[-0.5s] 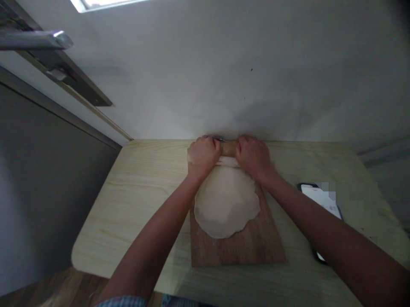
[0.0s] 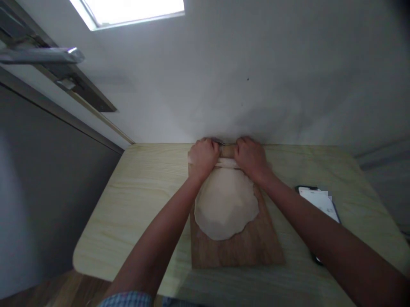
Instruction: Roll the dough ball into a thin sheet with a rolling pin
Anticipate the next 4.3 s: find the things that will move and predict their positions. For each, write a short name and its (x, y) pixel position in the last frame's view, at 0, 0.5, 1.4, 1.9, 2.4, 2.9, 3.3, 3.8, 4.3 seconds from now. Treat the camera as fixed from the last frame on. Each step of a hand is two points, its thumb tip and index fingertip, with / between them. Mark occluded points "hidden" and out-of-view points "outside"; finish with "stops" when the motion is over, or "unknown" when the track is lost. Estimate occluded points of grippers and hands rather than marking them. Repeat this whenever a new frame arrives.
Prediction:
wooden rolling pin: (229, 163) (229, 173) (229, 176) (228, 165) (227, 160) (227, 166) (227, 172) (230, 184) (226, 179)
left hand: (213, 142)/(211, 147) (211, 165)/(209, 157) (213, 171)/(207, 163) (213, 151)/(209, 152) (212, 144)/(207, 147) (217, 158)/(209, 155) (219, 172)/(208, 165) (226, 198)/(212, 183) (209, 182)/(203, 173)
right hand: (237, 146)/(236, 147) (234, 167)/(234, 163) (232, 173)/(231, 161) (230, 151)/(229, 151) (228, 144)/(229, 146) (230, 155)/(229, 152) (232, 168)/(229, 158) (238, 186)/(233, 171) (232, 172)/(232, 170)

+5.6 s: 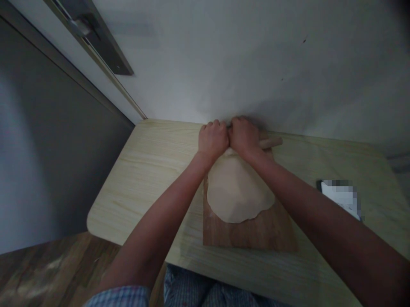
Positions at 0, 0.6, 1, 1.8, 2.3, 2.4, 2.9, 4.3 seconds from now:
wooden rolling pin: (239, 149) (240, 150) (244, 159) (249, 191) (248, 185) (248, 184) (251, 167) (250, 165)
left hand: (225, 130)/(223, 131) (225, 132)/(222, 134) (229, 145)/(224, 146) (237, 194)/(234, 179) (256, 177)/(250, 155) (256, 173)/(251, 153) (265, 147)/(255, 147) (257, 146)/(250, 147)
right hand: (234, 126)/(232, 128) (233, 130)/(231, 133) (236, 143)/(236, 140) (263, 188)/(257, 169) (263, 180)/(264, 162) (262, 177)/(263, 160) (268, 153)/(266, 143) (263, 154)/(258, 155)

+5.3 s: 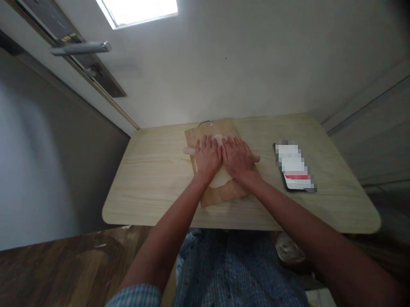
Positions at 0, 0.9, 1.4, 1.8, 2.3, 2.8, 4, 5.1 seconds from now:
wooden rolling pin: (222, 155) (221, 136) (220, 137) (221, 142) (219, 154) (219, 154) (217, 136) (218, 143)
left hand: (220, 147)/(217, 141) (222, 112)/(221, 119) (220, 116)/(220, 120) (214, 128)/(212, 127) (211, 153)/(209, 148) (212, 154)/(209, 151) (209, 117)/(208, 123) (209, 134)/(208, 136)
right hand: (224, 148)/(223, 140) (225, 116)/(224, 120) (226, 118)/(225, 121) (219, 129)/(220, 129) (215, 155)/(212, 146) (215, 155)/(211, 146) (209, 116)/(212, 121) (213, 135)/(215, 136)

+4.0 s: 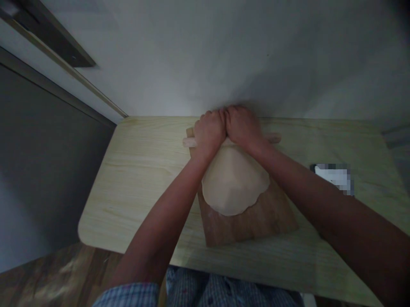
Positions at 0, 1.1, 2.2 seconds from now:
wooden rolling pin: (232, 141) (233, 153) (238, 182)
left hand: (224, 113)/(220, 120) (223, 142)/(219, 141) (231, 177)/(226, 159)
right hand: (224, 112)/(227, 118) (228, 143)/(229, 142) (238, 192)/(234, 173)

